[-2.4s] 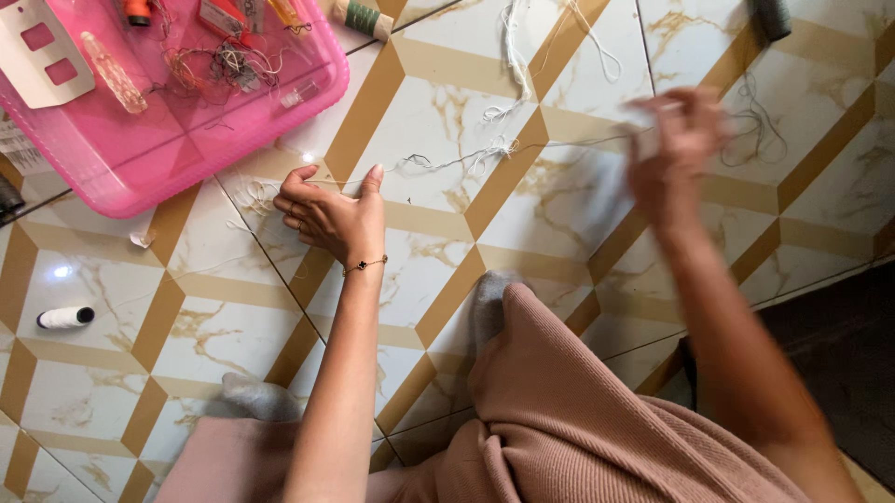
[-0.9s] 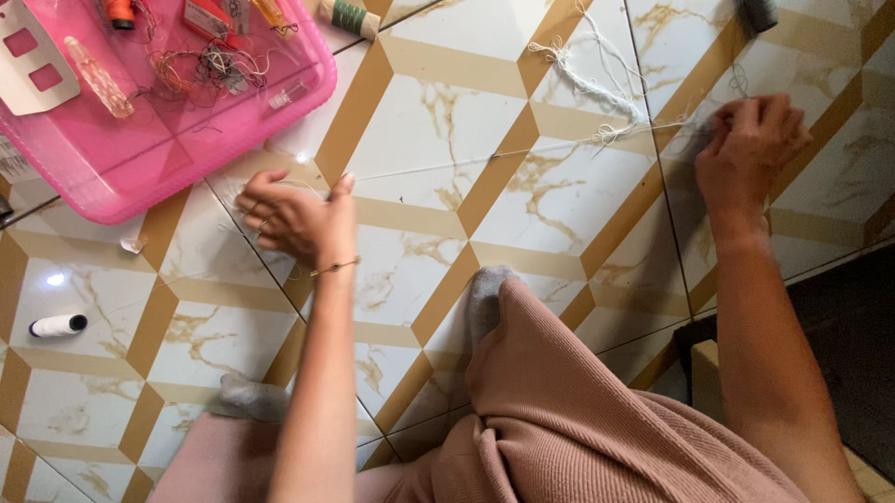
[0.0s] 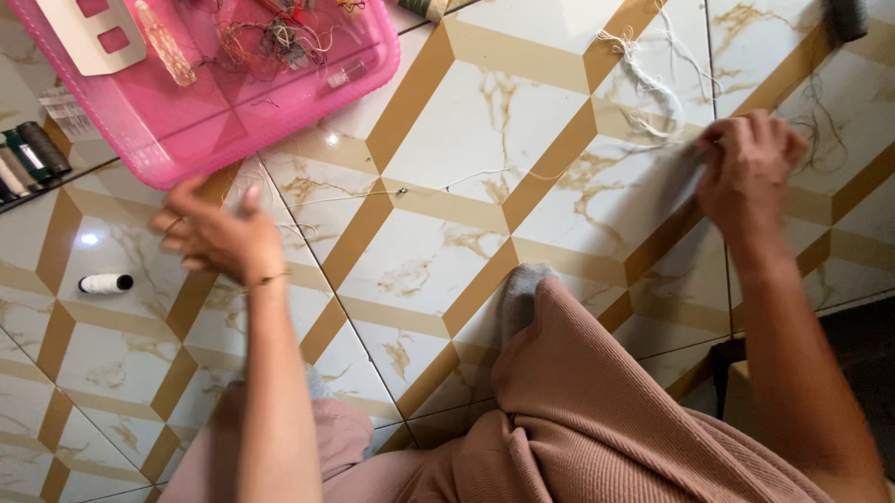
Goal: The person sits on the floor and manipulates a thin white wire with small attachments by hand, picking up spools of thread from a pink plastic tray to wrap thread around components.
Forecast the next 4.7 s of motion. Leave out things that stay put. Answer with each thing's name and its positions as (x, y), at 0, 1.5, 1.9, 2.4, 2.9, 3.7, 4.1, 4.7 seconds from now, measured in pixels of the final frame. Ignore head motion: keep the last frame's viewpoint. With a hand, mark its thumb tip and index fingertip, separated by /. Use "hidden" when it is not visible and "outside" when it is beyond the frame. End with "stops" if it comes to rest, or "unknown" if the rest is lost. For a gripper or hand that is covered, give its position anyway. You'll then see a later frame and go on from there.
tangle of white and dark thread: (643, 119) (640, 137) (635, 140) (653, 122) (631, 145) (601, 155) (593, 155) (550, 148)
left hand: (255, 194)/(190, 184) (539, 137)/(489, 120) (528, 143)/(496, 125) (665, 181)/(659, 169) (596, 160)/(591, 98) (473, 155)/(482, 157) (478, 148)/(474, 150) (402, 152)/(408, 152)
right hand: (714, 147)/(714, 154) (682, 174)/(677, 169) (670, 184)/(676, 179) (686, 164)/(693, 161) (687, 158)/(693, 146) (695, 164)/(686, 158) (694, 159)/(693, 155) (719, 146)/(719, 147)

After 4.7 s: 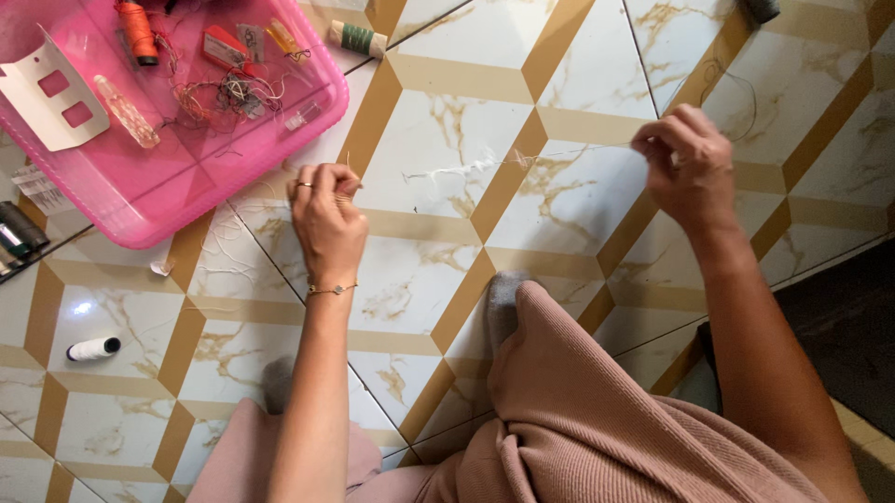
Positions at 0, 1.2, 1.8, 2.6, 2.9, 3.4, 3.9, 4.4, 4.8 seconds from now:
tangle of white and dark thread: (482, 163) (443, 182) (486, 177) (437, 158) (489, 112) (410, 92) (386, 95) (383, 92) (400, 94)
left hand: (343, 185)/(349, 185) (312, 202)/(318, 183) (470, 190)/(464, 176) (419, 183)/(417, 158) (396, 129)/(386, 131) (355, 109)/(360, 112) (310, 136)/(310, 123) (286, 152)/(289, 141) (269, 154)/(271, 124)
right hand: (643, 141)/(641, 142) (633, 140)/(634, 123) (506, 168)/(505, 169) (460, 158)/(462, 150) (567, 84)/(552, 76) (497, 81)/(505, 67) (485, 62)/(485, 63) outside outside

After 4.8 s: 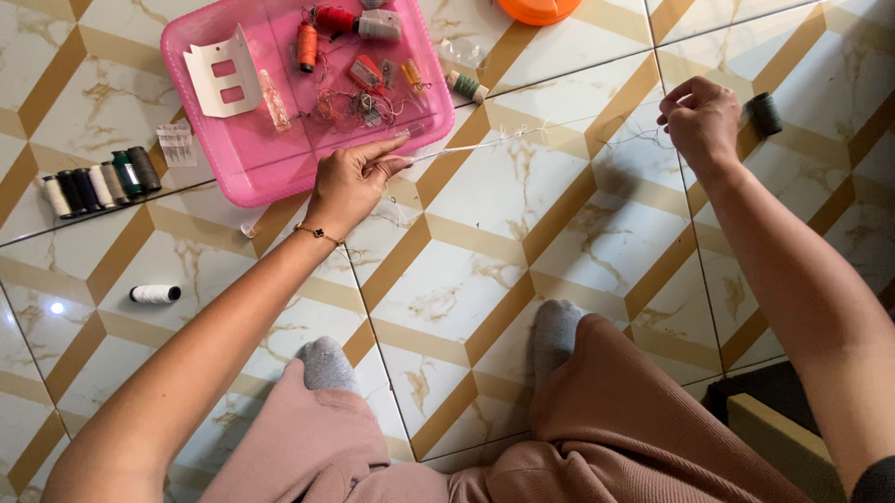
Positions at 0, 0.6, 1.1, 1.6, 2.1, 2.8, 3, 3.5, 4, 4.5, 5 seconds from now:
tangle of white and dark thread: (496, 140) (463, 176) (458, 192) (541, 177) (518, 179) (541, 196) (553, 198) (536, 218) (535, 227) stops
left hand: (400, 157)/(407, 137) (363, 198)/(364, 192) (349, 206)/(347, 197) (551, 198)/(548, 153) (514, 185)/(511, 189) (533, 198)/(542, 197) (539, 206)/(547, 203) (531, 211)/(528, 209) (526, 217)/(527, 220) (529, 223)/(524, 217) (528, 227)/(518, 221)
right hand: (667, 103)/(664, 103) (726, 117)/(711, 112) (678, 136)/(673, 120) (562, 179)/(557, 171) (572, 153)/(575, 131) (581, 183)/(583, 177) (557, 213)/(571, 202) (562, 212)/(554, 212) (550, 218)/(547, 216) (542, 226)/(550, 218) (557, 219)/(562, 218)

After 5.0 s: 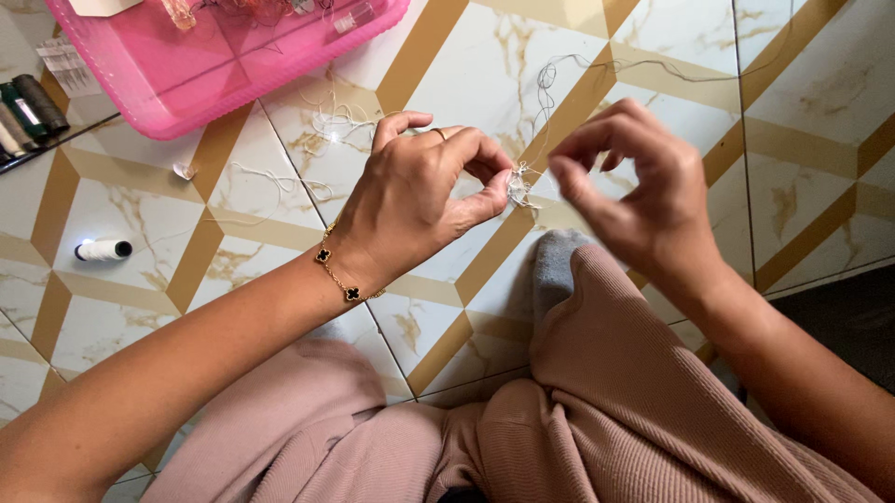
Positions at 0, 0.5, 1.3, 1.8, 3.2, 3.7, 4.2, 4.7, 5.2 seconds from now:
tangle of white and dark thread: (519, 187) (522, 185) (518, 190) (523, 192) (538, 176) (531, 180) (531, 168) (549, 150) (549, 155)
left hand: (510, 183)/(499, 173) (517, 183)/(502, 171) (507, 168)/(516, 173) (518, 184)/(520, 185) (525, 197)/(533, 177) (520, 180)/(519, 171) (525, 175)/(516, 164) (541, 182)/(530, 165) (541, 182)/(532, 170)
right hand: (561, 161)/(568, 159) (563, 164)/(571, 159) (559, 174)/(557, 162) (540, 185)/(537, 159) (537, 192)/(551, 182) (541, 193)/(549, 180) (567, 176)/(579, 166) (549, 178)/(566, 159) (550, 187)/(571, 174)

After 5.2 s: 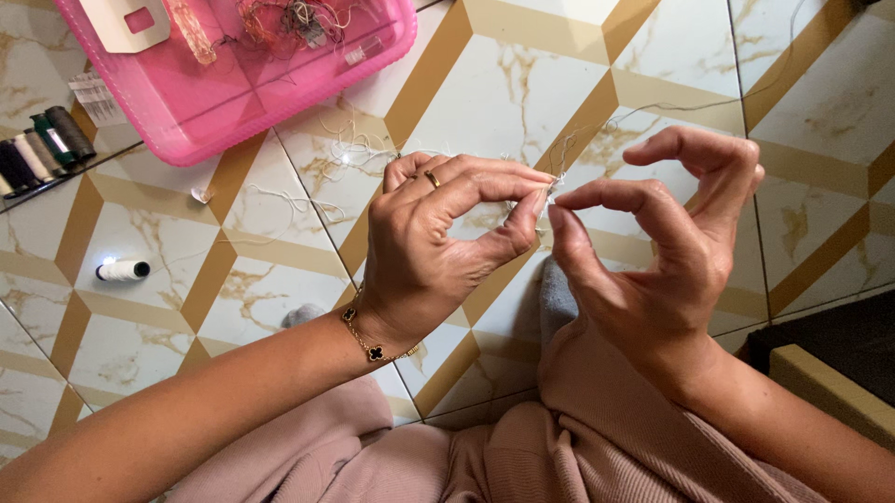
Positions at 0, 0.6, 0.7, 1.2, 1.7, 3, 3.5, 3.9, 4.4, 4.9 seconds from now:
tangle of white and dark thread: (552, 186) (550, 184) (552, 185) (559, 185) (540, 188) (591, 86) (589, 84) (591, 82) (607, 88) (610, 91)
left hand: (544, 213)/(535, 201) (545, 210)/(534, 193) (546, 211)/(535, 194) (549, 210)/(540, 198) (534, 184)/(530, 179) (584, 99)/(579, 85) (583, 102)/(578, 80) (580, 99)/(577, 84) (592, 110)/(591, 98) (601, 111)/(599, 91)
right hand: (555, 215)/(575, 203) (552, 213)/(574, 197) (551, 212)/(570, 198) (552, 207)/(575, 192) (564, 209)/(581, 196) (597, 114)/(589, 109) (589, 108)/(603, 83) (613, 100)/(624, 104) (603, 108)/(624, 83) (607, 111)/(627, 87)

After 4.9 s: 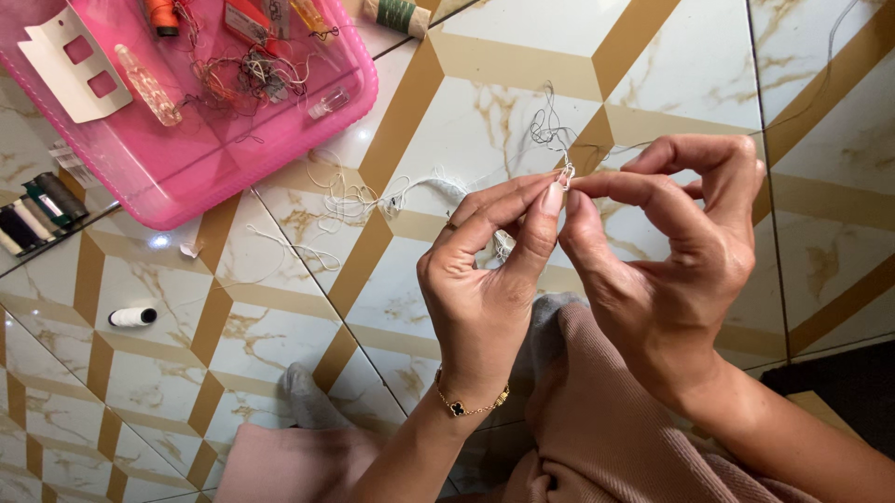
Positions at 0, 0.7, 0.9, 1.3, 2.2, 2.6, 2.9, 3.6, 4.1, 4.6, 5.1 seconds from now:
tangle of white and dark thread: (565, 177) (551, 181) (553, 179) (553, 182) (535, 173) (551, 186) (549, 182) (555, 183) (563, 185) (561, 189) (558, 193)
left hand: (551, 204)/(552, 177) (533, 198)/(537, 177) (537, 201)/(540, 179) (539, 202)/(541, 178) (513, 189)/(515, 173) (530, 206)/(536, 190) (536, 209)/(538, 194) (539, 205)/(544, 188) (548, 212)/(547, 192) (553, 214)/(543, 190) (544, 221)/(537, 203)
right hand: (564, 196)/(584, 174) (553, 212)/(577, 189) (552, 210)/(578, 190) (553, 205)/(574, 186) (577, 198)/(586, 189) (554, 214)/(569, 193) (547, 213)/(576, 192) (555, 209)/(575, 189) (569, 208)/(591, 197) (572, 207)/(583, 200) (565, 218)/(580, 196)

